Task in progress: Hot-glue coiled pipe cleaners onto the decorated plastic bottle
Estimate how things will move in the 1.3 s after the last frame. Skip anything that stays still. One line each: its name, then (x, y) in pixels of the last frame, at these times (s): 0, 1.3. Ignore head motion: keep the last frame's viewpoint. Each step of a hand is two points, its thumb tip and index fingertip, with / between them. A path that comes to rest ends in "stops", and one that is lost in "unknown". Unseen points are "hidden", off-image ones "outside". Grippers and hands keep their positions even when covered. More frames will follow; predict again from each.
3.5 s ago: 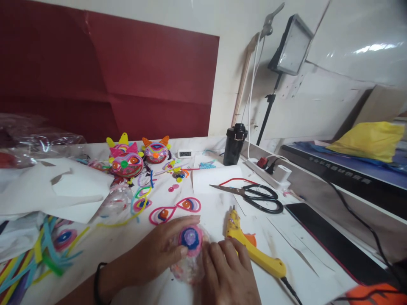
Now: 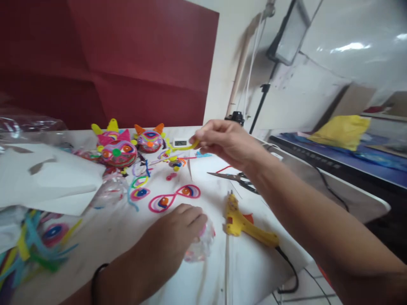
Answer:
yellow pipe cleaner: (181, 148) (307, 232)
left hand: (188, 230)/(205, 230) (189, 231)/(210, 219)
right hand: (191, 136)/(201, 140) (262, 194)/(254, 199)

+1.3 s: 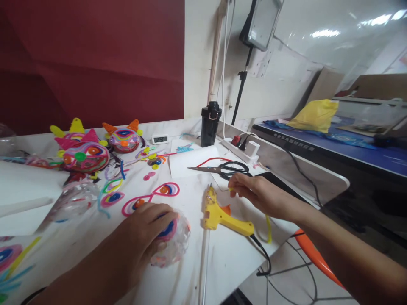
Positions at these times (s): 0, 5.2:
yellow pipe cleaner: (268, 222) (239, 191)
left hand: (159, 235)/(181, 219) (166, 238)/(173, 216)

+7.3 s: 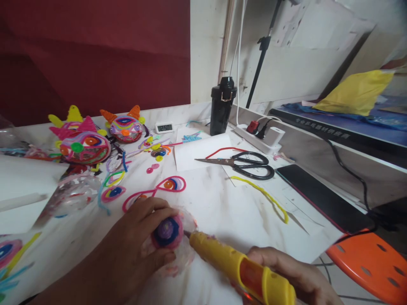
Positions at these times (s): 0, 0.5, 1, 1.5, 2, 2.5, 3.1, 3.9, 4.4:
yellow pipe cleaner: (263, 192) (263, 192) (263, 192) (263, 192) (234, 178) (220, 232) (181, 232) (179, 238) (185, 251)
yellow hot glue gun: hidden hidden (253, 260) (222, 220) (228, 223) stops
left hand: (168, 241)/(178, 217) (169, 241)/(179, 214) (170, 242)/(179, 215) (167, 241)/(177, 215) (168, 240)/(178, 216) (169, 241)/(179, 216) (168, 242)/(181, 218) (169, 245)/(185, 224) (167, 243)/(185, 226)

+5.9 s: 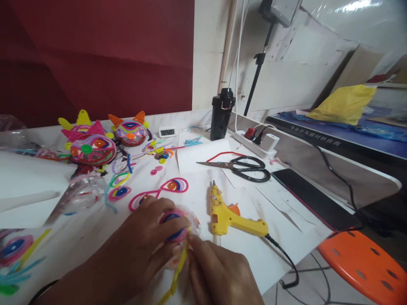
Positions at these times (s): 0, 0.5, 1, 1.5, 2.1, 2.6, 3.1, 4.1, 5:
yellow pipe cleaner: (181, 264) (181, 251) (179, 245) (182, 242) (183, 241) (183, 241) (184, 239) (186, 231) (185, 224)
left hand: (173, 234)/(190, 229) (173, 255)/(189, 233) (168, 245)/(191, 232) (164, 240)/(190, 226) (168, 244)/(187, 215) (171, 240)/(187, 219) unknown
right hand: (195, 255)/(182, 244) (197, 252)/(184, 243) (200, 255)/(184, 240) (192, 226)/(180, 219) (191, 224)/(176, 233) (195, 233)/(185, 241) (193, 226)/(182, 235) (224, 221)/(211, 214) (197, 259)/(196, 234)

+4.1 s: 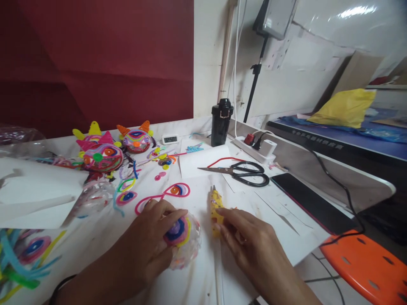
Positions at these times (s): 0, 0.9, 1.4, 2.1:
yellow pipe cleaner: (188, 233) (187, 227) (184, 221) (184, 233)
left hand: (167, 244)/(191, 219) (176, 236)/(183, 211) (173, 242)/(184, 224) (167, 247)/(182, 222)
right hand: (223, 223)/(211, 217) (198, 258)/(196, 235) (183, 260)/(183, 228) (196, 244)/(185, 207)

